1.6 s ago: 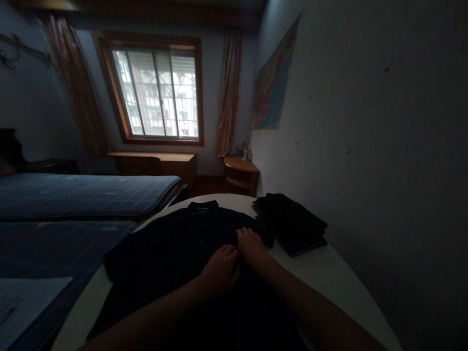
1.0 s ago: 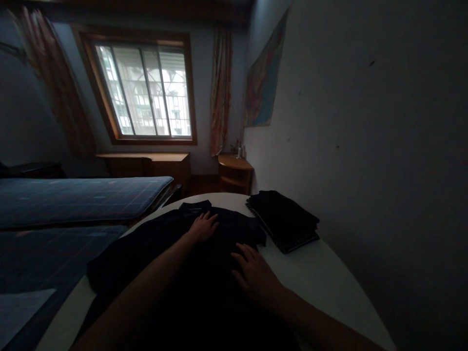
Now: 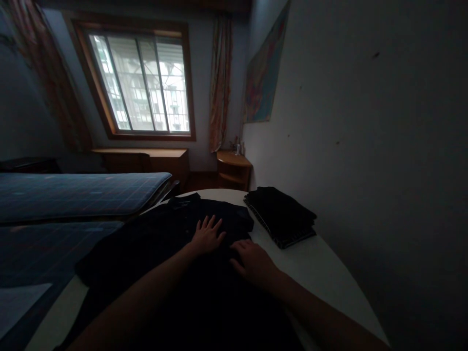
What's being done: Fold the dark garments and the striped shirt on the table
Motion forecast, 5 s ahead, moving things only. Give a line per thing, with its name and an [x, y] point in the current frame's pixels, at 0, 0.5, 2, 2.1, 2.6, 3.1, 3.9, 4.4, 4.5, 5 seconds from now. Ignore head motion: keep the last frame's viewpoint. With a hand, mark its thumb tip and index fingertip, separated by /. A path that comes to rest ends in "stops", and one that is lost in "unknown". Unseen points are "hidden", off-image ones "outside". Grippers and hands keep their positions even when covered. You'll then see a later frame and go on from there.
dark navy polo shirt: [187, 268] [184, 265] [186, 266] [187, 266] [188, 266] [188, 267] [194, 263] [198, 260] stops
left hand: [225, 233]/[222, 220] [224, 234]/[225, 223] [212, 224]/[212, 219] [213, 225]/[212, 220] [223, 232]/[220, 221] [222, 227]/[219, 218] [212, 218]/[206, 210] [214, 236]/[204, 224] [214, 238]/[205, 225] [212, 231]/[206, 220]
right hand: [232, 260]/[230, 247] [246, 216]/[245, 209] [238, 225]/[240, 224] [240, 226]/[242, 227] [241, 231]/[243, 221] [246, 237]/[241, 224] [247, 249]/[246, 227] [256, 266]/[247, 242] [257, 265]/[247, 242] [242, 267]/[239, 259]

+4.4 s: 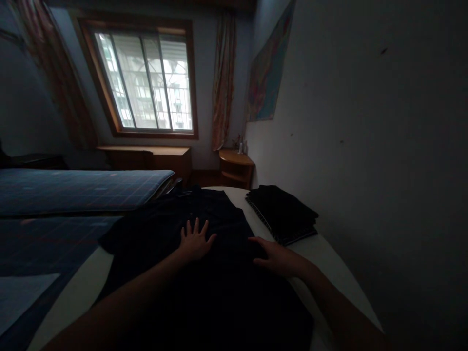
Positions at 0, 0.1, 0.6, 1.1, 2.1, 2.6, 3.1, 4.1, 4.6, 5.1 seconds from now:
left hand: [216, 233]/[206, 221] [216, 235]/[207, 222] [213, 228]/[208, 218] outside/[232, 322] [198, 278]/[195, 296] outside outside outside outside outside
right hand: [256, 263]/[248, 240] [257, 262]/[248, 239] [242, 264]/[240, 256] outside/[237, 336] [249, 281]/[240, 276] outside/[236, 341] outside [276, 270]/[281, 275] [286, 288]/[293, 292] [280, 286]/[281, 280]

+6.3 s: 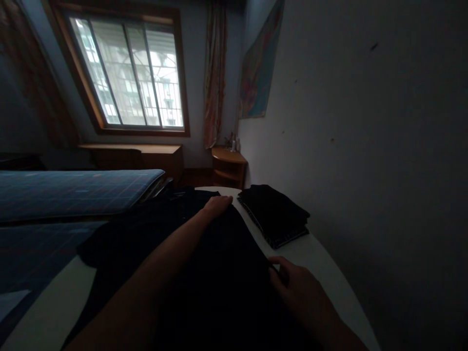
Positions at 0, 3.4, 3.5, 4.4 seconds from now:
dark navy polo shirt: [186, 263] [175, 264] [175, 264] [174, 254]
left hand: [226, 204]/[230, 204] [208, 228]/[206, 219] [208, 228]/[206, 218] [205, 227]/[203, 215]

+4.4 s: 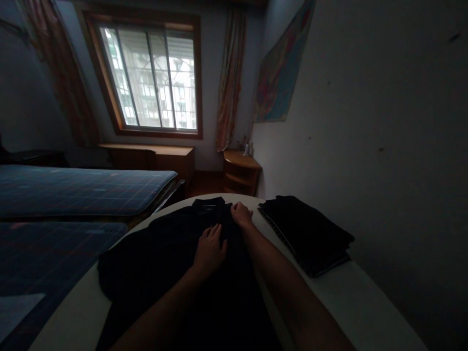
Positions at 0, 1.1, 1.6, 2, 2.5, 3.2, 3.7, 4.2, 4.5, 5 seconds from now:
dark navy polo shirt: [190, 269] [191, 268] [191, 269] [191, 277] [188, 295] [188, 295] [189, 292] [189, 286] [190, 288] [203, 282]
left hand: [225, 241]/[222, 226] [221, 241]/[223, 228] [222, 242]/[225, 235] [220, 238]/[220, 233] [215, 256]/[216, 246] [210, 257]/[213, 251] [220, 254]/[219, 241] [232, 234]/[241, 231] [236, 232]/[239, 232] [249, 227]/[251, 227]
right hand: [233, 207]/[233, 209] [225, 205]/[225, 204] [221, 209]/[223, 202] [240, 232]/[240, 226] [234, 337]/[242, 315] outside [261, 300]/[252, 288] [256, 292]/[247, 279] [256, 300]/[260, 295] [273, 295]/[274, 296]

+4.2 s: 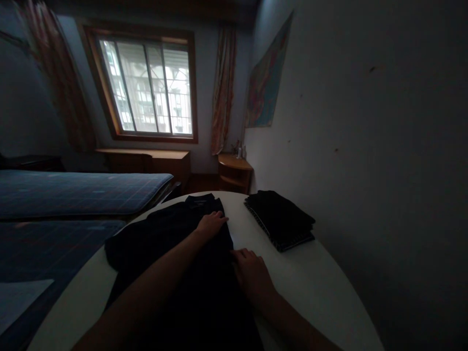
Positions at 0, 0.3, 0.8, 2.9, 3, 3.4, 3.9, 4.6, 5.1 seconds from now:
dark navy polo shirt: [183, 263] [183, 265] [195, 260] [214, 257] [215, 257] [212, 253] [214, 255] stops
left hand: [220, 223]/[228, 221] [224, 222]/[227, 223] [235, 218]/[238, 218] [154, 219]/[148, 222] [155, 221]/[146, 224] [149, 223]/[147, 224] [157, 208]/[152, 205] [171, 240]/[179, 225] [166, 241]/[173, 230]
right hand: [237, 264]/[230, 256] [236, 269]/[240, 267] [250, 265]/[252, 267] unknown

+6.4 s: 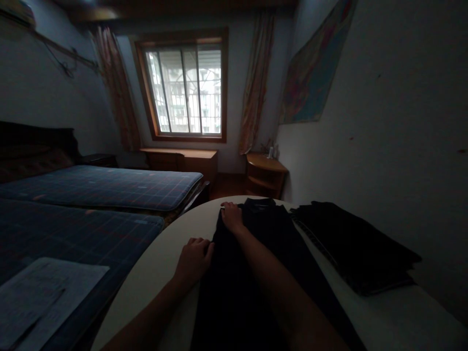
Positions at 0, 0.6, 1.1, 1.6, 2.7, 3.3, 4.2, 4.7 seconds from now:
dark navy polo shirt: [259, 269] [259, 275] [256, 278] [258, 277] [271, 275] [274, 277] [278, 287] [281, 290]
left hand: [213, 245]/[212, 252] [207, 243]/[210, 238] [215, 245]/[215, 237] [221, 253]/[226, 248] [243, 308]/[241, 288] [269, 298]/[272, 295] outside outside
right hand: [223, 210]/[222, 206] [212, 239]/[217, 227] [226, 236]/[224, 228] [221, 221]/[229, 217] [245, 221]/[247, 218] [248, 219]/[248, 216] [262, 252]/[259, 242] [268, 245]/[266, 234]

